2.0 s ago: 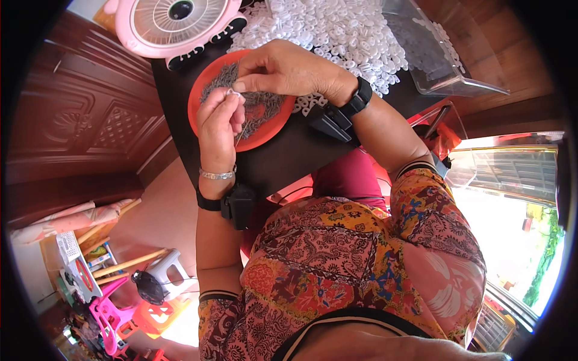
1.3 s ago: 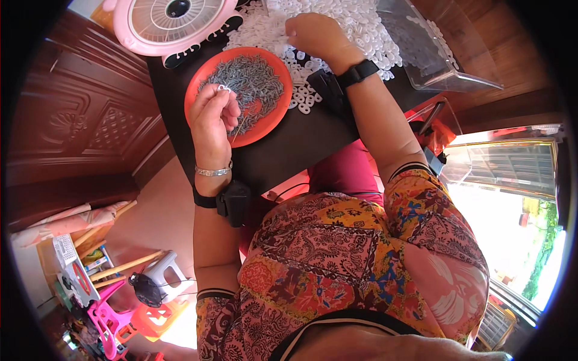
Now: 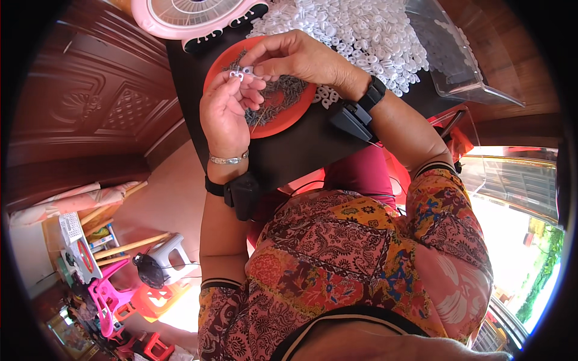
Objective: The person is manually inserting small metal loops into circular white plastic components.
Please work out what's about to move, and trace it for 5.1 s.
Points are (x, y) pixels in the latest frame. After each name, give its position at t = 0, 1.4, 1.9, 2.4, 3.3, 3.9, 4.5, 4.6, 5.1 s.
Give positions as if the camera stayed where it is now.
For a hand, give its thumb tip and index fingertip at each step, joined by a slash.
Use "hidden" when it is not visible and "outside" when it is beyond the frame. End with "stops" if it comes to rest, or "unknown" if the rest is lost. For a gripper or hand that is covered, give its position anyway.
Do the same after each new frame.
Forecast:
small white plastic ring piece: (237, 75) (244, 75) (243, 77) (245, 81) (249, 80) (255, 56) hidden hidden hidden
white oval two-hole plastic cap: (247, 69) (250, 64) (243, 70) (245, 74) (250, 77) (257, 54) hidden hidden hidden
left hand: (231, 79)/(247, 78) (245, 76)/(254, 83) (240, 77)/(250, 78) (231, 74)/(249, 74) (234, 77)/(251, 80) (233, 77)/(249, 79) (233, 75)/(249, 79) stops
right hand: (257, 73)/(246, 67) (255, 62)/(249, 59) (254, 84)/(245, 71) (254, 85)/(243, 71) (251, 89)/(244, 75) (261, 66)/(255, 51) (334, 33)/(335, 28) (328, 36)/(328, 32) (330, 35)/(330, 30)

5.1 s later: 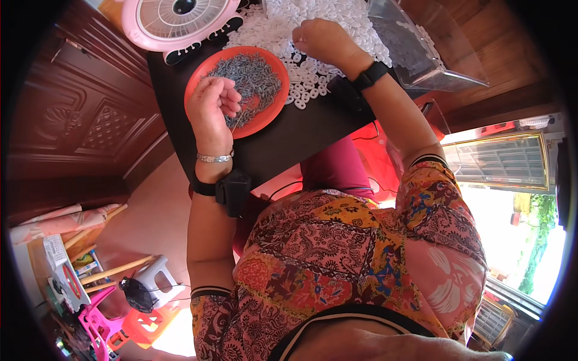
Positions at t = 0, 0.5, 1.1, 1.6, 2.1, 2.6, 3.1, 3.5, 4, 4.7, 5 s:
small white plastic ring piece: hidden hidden hidden (231, 84) (223, 80) (220, 84) (212, 82) (210, 82) (213, 82) (220, 82) (224, 83)
left hand: (217, 81)/(230, 83) (218, 81)/(231, 82) (222, 80)/(235, 84) (221, 80)/(232, 85) (220, 83)/(228, 86) (216, 83)/(223, 85) (211, 84)/(216, 84) (208, 85)/(213, 85) (210, 84)/(216, 84) (219, 85)/(223, 83) (223, 86)/(227, 88)
right hand: (299, 43)/(299, 39) (293, 53)/(294, 51) (281, 53)/(280, 50) (234, 78)/(230, 76) (231, 73)/(228, 71) (239, 85)/(238, 79) (252, 88)/(250, 84) (248, 86)/(246, 83) (234, 77)/(239, 77) (232, 75)/(234, 75) (235, 76)/(233, 74)

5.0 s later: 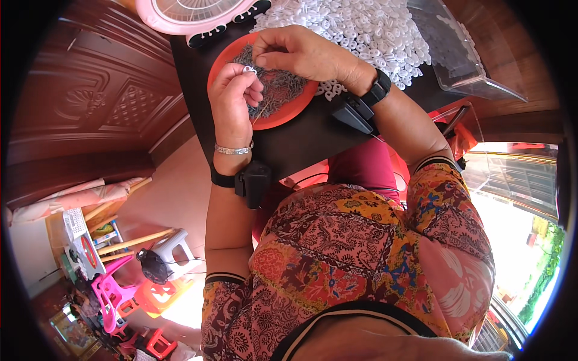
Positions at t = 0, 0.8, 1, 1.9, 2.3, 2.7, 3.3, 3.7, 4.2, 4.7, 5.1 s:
small white plastic ring piece: (249, 70) (251, 72) (252, 72) (251, 71) (251, 72) (254, 73) (239, 75) (251, 135) (262, 129) (278, 127) (277, 127)
small metal loop: (254, 66) (255, 69) (256, 69) (254, 70) (253, 70) (248, 70) (239, 72) (251, 131) (262, 124) (280, 122) (277, 122)
white oval two-hole plastic cap: hidden hidden hidden hidden hidden hidden hidden hidden (329, 93) (310, 106) (298, 130)
left hand: (248, 73)/(253, 75) (251, 75)/(254, 79) (252, 76)/(255, 79) (252, 74)/(256, 79) (250, 76)/(257, 78) (252, 76)/(259, 79) (233, 79)/(246, 82) (245, 137)/(256, 137) (258, 132)/(269, 133) (273, 129)/(284, 132) (269, 130)/(282, 129)
right hand: (262, 63)/(260, 60) (264, 66)/(263, 64) (263, 67)/(261, 66) (258, 67)/(261, 68) (260, 68)/(261, 65) (259, 67)/(261, 63) (314, 25)/(311, 24) (327, 31)/(324, 28) (329, 98)/(331, 88) (313, 113)/(307, 105) (301, 137)/(289, 127)

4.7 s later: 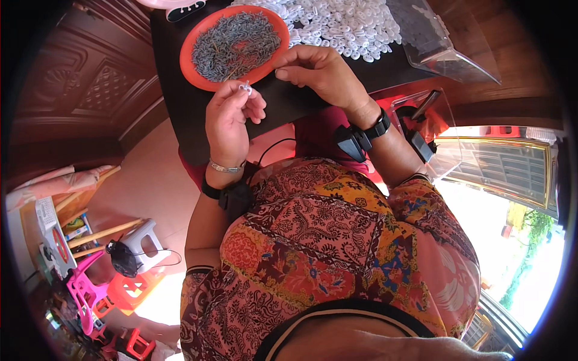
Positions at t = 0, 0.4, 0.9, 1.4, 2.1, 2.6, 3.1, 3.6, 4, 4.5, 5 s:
white oval two-hole plastic cap: (278, 69) (264, 90) (258, 80) (254, 82) (253, 96) (254, 86) (248, 80) (247, 82) (244, 85) (249, 89) (249, 91)
left hand: (240, 90)/(251, 93) (236, 90)/(249, 91) (238, 92)/(245, 100) (245, 93)/(249, 101) (239, 95)/(246, 101) (235, 97)/(244, 104) (239, 94)/(245, 103) (240, 94)/(247, 101) (240, 92)/(249, 97) (236, 90)/(252, 95) (242, 88)/(253, 92)
right hand: (281, 76)/(275, 70) (268, 97)/(256, 88) (264, 78)/(251, 70) (260, 79)/(250, 75) (259, 91)/(246, 86) (254, 82)/(249, 81) (256, 78)/(248, 74) (255, 81)/(249, 76) (250, 95)/(245, 82) (252, 105)/(247, 86) (251, 107)/(243, 86)

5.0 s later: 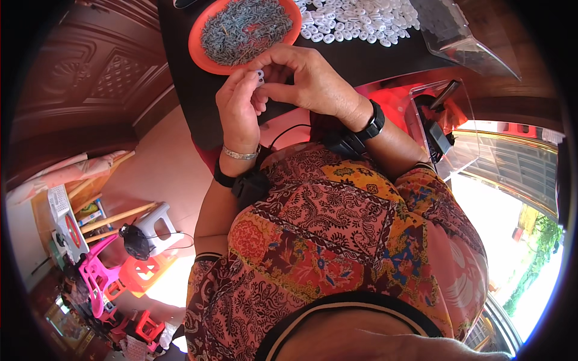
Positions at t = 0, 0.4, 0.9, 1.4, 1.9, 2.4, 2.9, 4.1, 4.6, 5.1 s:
left hand: (252, 72)/(264, 76) (241, 75)/(257, 83) (245, 79)/(261, 86) (250, 79)/(265, 87) (249, 81)/(262, 89) (251, 80)/(265, 88) (255, 79)/(268, 86) (258, 83)/(265, 91) stops
right hand: (262, 91)/(253, 70) (260, 90)/(252, 69) (260, 92)/(256, 78) outside (411, 30)/(411, 23) (371, 27)/(375, 26) (351, 28)/(352, 30) (275, 61)/(275, 55) (265, 50)/(267, 45) (260, 48)/(261, 41)

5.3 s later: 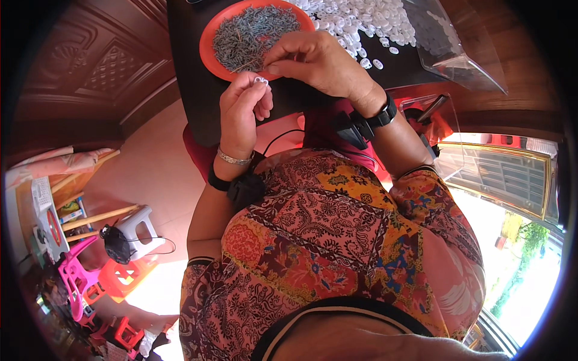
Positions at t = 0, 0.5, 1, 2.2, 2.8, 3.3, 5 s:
small white plastic ring piece: (261, 80) (266, 85) (268, 85) (271, 86) (267, 85) (267, 85) (278, 82)
small metal loop: (264, 70) (269, 80) (271, 81) (273, 83) (270, 83) (270, 82) (278, 79)
white oval two-hole plastic cap: (377, 64) (377, 64) (377, 64) (377, 64) (382, 64) (378, 58) (296, 71)
left hand: (260, 82)/(267, 91) (265, 84)/(266, 96) (268, 87)/(268, 98) (271, 87)/(277, 96) (267, 85)/(269, 96) (266, 84)/(269, 95) (276, 83)/(279, 93)
right hand: (275, 66)/(273, 65) (279, 79)/(277, 76) (284, 79)/(278, 74) (283, 84)/(280, 78) (382, 58)/(381, 55) (375, 62)/(377, 56) (291, 77)/(285, 70)

